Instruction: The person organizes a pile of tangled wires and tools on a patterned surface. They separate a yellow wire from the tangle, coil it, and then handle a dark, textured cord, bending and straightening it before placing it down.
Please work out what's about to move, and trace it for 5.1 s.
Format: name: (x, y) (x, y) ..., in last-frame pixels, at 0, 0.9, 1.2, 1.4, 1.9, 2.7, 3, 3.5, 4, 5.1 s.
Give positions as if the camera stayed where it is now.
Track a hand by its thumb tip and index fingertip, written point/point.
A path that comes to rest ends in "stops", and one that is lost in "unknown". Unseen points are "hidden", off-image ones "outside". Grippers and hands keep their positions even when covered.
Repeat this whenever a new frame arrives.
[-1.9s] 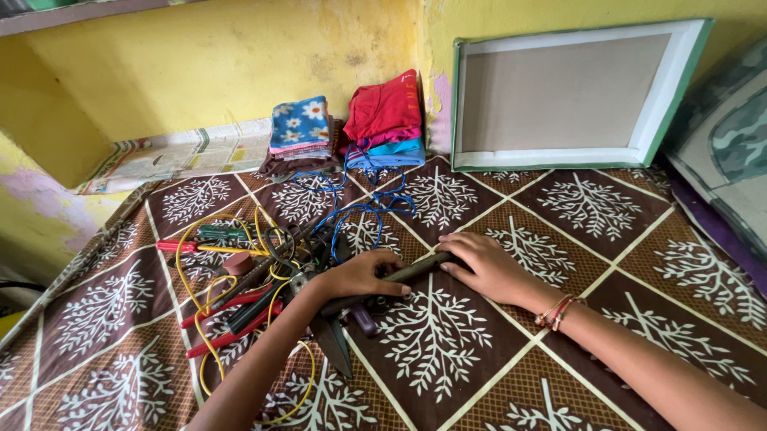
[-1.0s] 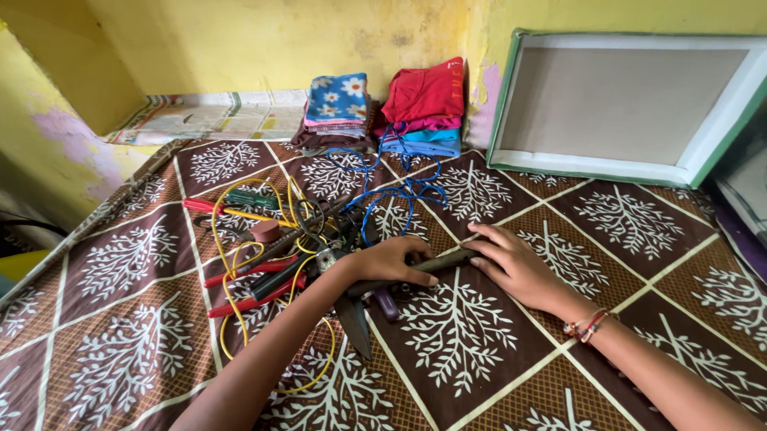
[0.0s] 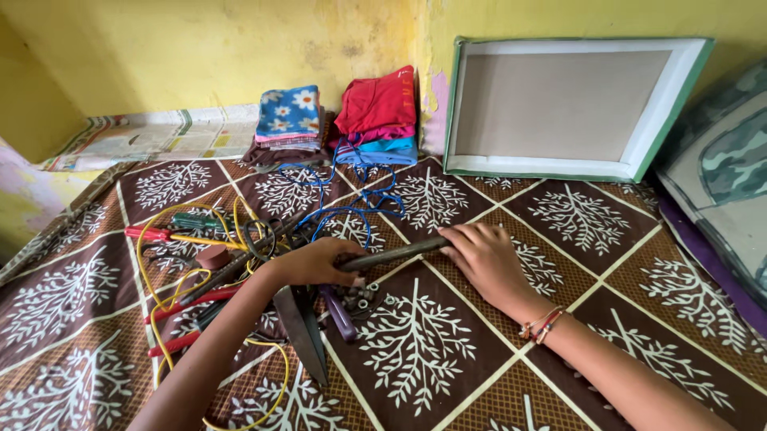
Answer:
dark metal pipe: (393, 254) (399, 253) (397, 255) (392, 259) (392, 257) (394, 256) (393, 255) (397, 255) (404, 230) (394, 211)
left hand: (362, 287)/(364, 262) (371, 269)/(355, 257) (362, 270)/(363, 252) (355, 271)/(365, 248) (355, 269)/(366, 247) (358, 271)/(363, 250) (358, 271)/(362, 250) (357, 270)/(362, 251) (367, 243)/(361, 224) (319, 181)/(339, 190)
right hand: (444, 254)/(443, 231) (441, 260)/(450, 244) (438, 261)/(440, 244) (437, 265)/(443, 253) (431, 268)/(438, 246) (437, 265)/(436, 234) (445, 241)/(442, 218) (429, 264)/(424, 247) (468, 221)/(469, 236) (446, 235)/(437, 244)

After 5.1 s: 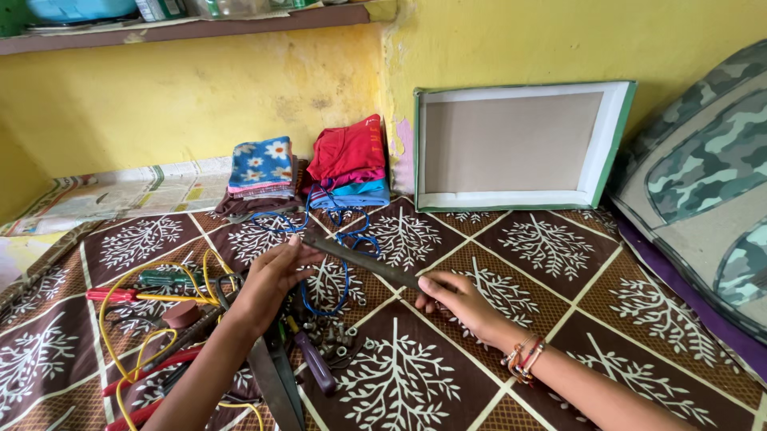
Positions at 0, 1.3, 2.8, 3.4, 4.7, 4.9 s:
dark metal pipe: (369, 263) (381, 291) (447, 267) (597, 285) (587, 300) (589, 302)
left hand: (292, 240)/(313, 247) (314, 286)/(329, 272) (377, 273)/(378, 251) (559, 267)/(554, 251) (582, 282)/(560, 253) (581, 281)/(560, 253)
right hand: (421, 284)/(414, 293) (417, 304)/(420, 286) (490, 297)/(488, 307) (642, 308)/(618, 297) (584, 353)/(569, 316) (584, 354)/(568, 317)

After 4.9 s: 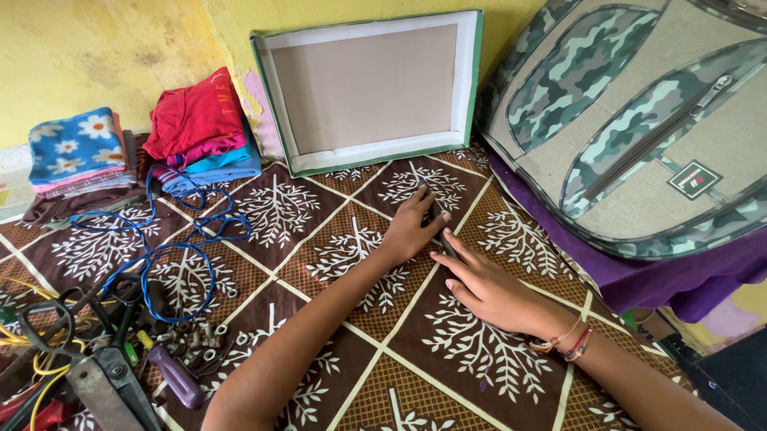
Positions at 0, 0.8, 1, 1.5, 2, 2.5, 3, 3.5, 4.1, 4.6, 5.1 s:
dark metal pipe: (446, 238) (448, 241) (446, 241) (434, 247) (389, 271) stops
yellow wire: (46, 362) (46, 362) (46, 362) (46, 362) (46, 362) (46, 362) (46, 362) outside (129, 402) (169, 337) (119, 387)
left hand: (448, 217)/(431, 192) (440, 215)/(435, 195) (440, 215)/(435, 195) (381, 238)/(384, 218) (155, 330)/(156, 319) (111, 301)/(114, 294) (114, 306)/(120, 294) (116, 298)/(124, 287) (177, 377)/(185, 341) (114, 311)/(165, 310) (172, 335)/(215, 334)
right hand: (448, 287)/(434, 254) (445, 272)/(438, 240) (441, 274)/(436, 242) (448, 278)/(437, 244) (377, 371)/(354, 340) (213, 367)/(205, 346) (190, 389)/(162, 375) outside (241, 254)/(233, 260) (239, 244)/(242, 259) (205, 364)/(198, 349)

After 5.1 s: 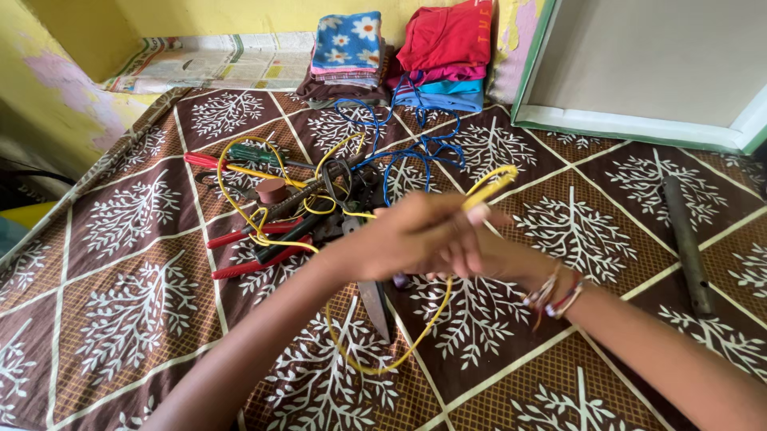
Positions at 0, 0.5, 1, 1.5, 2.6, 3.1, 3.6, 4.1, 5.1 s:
yellow wire: (383, 239) (441, 214) (459, 198) (437, 230) (424, 215) (387, 251) (373, 247) (400, 232) (385, 183)
dark textured cord: (302, 194) (302, 194) (302, 194) (302, 194) (302, 194) (302, 194) (302, 194) (302, 194) (345, 174)
left hand: (478, 214)/(489, 232) (426, 206)/(427, 154) (425, 202)/(417, 213) (431, 232)/(435, 224) (440, 229)/(445, 222) (465, 274)/(480, 264) (476, 306)/(486, 295) (510, 356)/(531, 341) (344, 134)/(394, 152)
right hand: (434, 254)/(426, 238) (478, 190)/(471, 226) (489, 159)/(463, 166) (452, 200)/(421, 200) (480, 156)/(470, 150) (437, 235)/(425, 256) (419, 242)/(425, 257) (454, 190)/(455, 219) (398, 78)/(390, 115)

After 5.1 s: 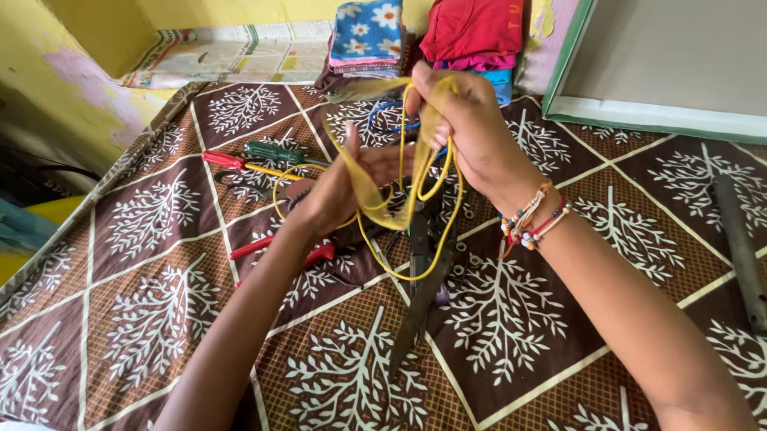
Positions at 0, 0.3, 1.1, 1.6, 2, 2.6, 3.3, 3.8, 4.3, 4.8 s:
yellow wire: (407, 180) (399, 121) (416, 179) (415, 165) (416, 167) (428, 164) (444, 144) (417, 126) (390, 139) (362, 135)
dark textured cord: (371, 172) (377, 166) (382, 159) (384, 154) (381, 150) (390, 168) (400, 127) (380, 149) (396, 166) (386, 173)
left hand: (366, 130)/(418, 148) (387, 128)/(394, 108) (394, 96)/(400, 75) (366, 124)/(373, 149) (352, 153)/(355, 148) (339, 190)/(350, 154) (345, 142)/(335, 102) (334, 119)/(346, 109) (335, 114)/(347, 118) (312, 116)/(322, 115)
right hand: (425, 69)/(416, 109) (432, 12)/(440, 55) (388, 175)/(382, 175) (405, 135)/(404, 142) (414, 122)/(405, 138) (437, 102)/(427, 121) (491, 66)/(471, 98) (462, 83)/(449, 99) (537, 117)/(453, 123) (426, 162)/(407, 114)

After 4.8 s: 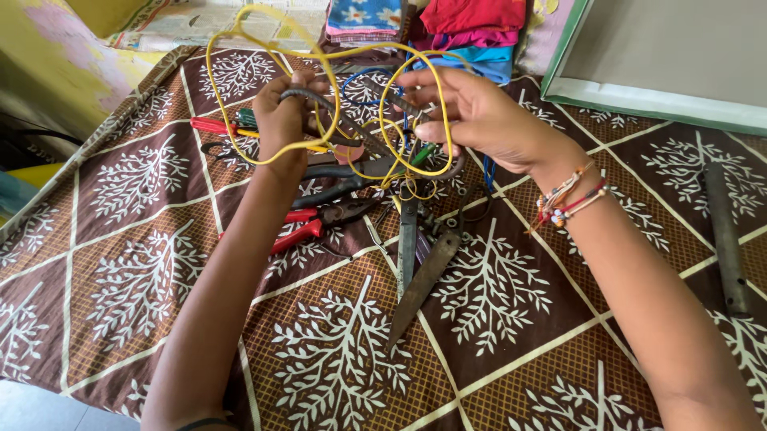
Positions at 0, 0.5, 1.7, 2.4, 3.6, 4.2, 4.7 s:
yellow wire: (354, 102) (417, 166) (391, 165) (393, 185) (431, 180) (415, 129) (376, 130)
dark textured cord: (378, 141) (410, 83) (439, 72) (430, 84) (407, 71) (512, 58) (583, 81)
left hand: (302, 80)/(312, 80) (338, 96)/(342, 89) (236, 56)/(248, 63) (275, 137)/(285, 129) (440, 155)/(432, 161) (368, 78)/(378, 117) (306, 88)/(316, 117)
right hand: (419, 130)/(401, 78) (449, 73)/(443, 46) (486, 44)/(491, 24) (472, 52)/(474, 22) (456, 56)/(488, 7) outside/(578, 12) outside/(641, 4)

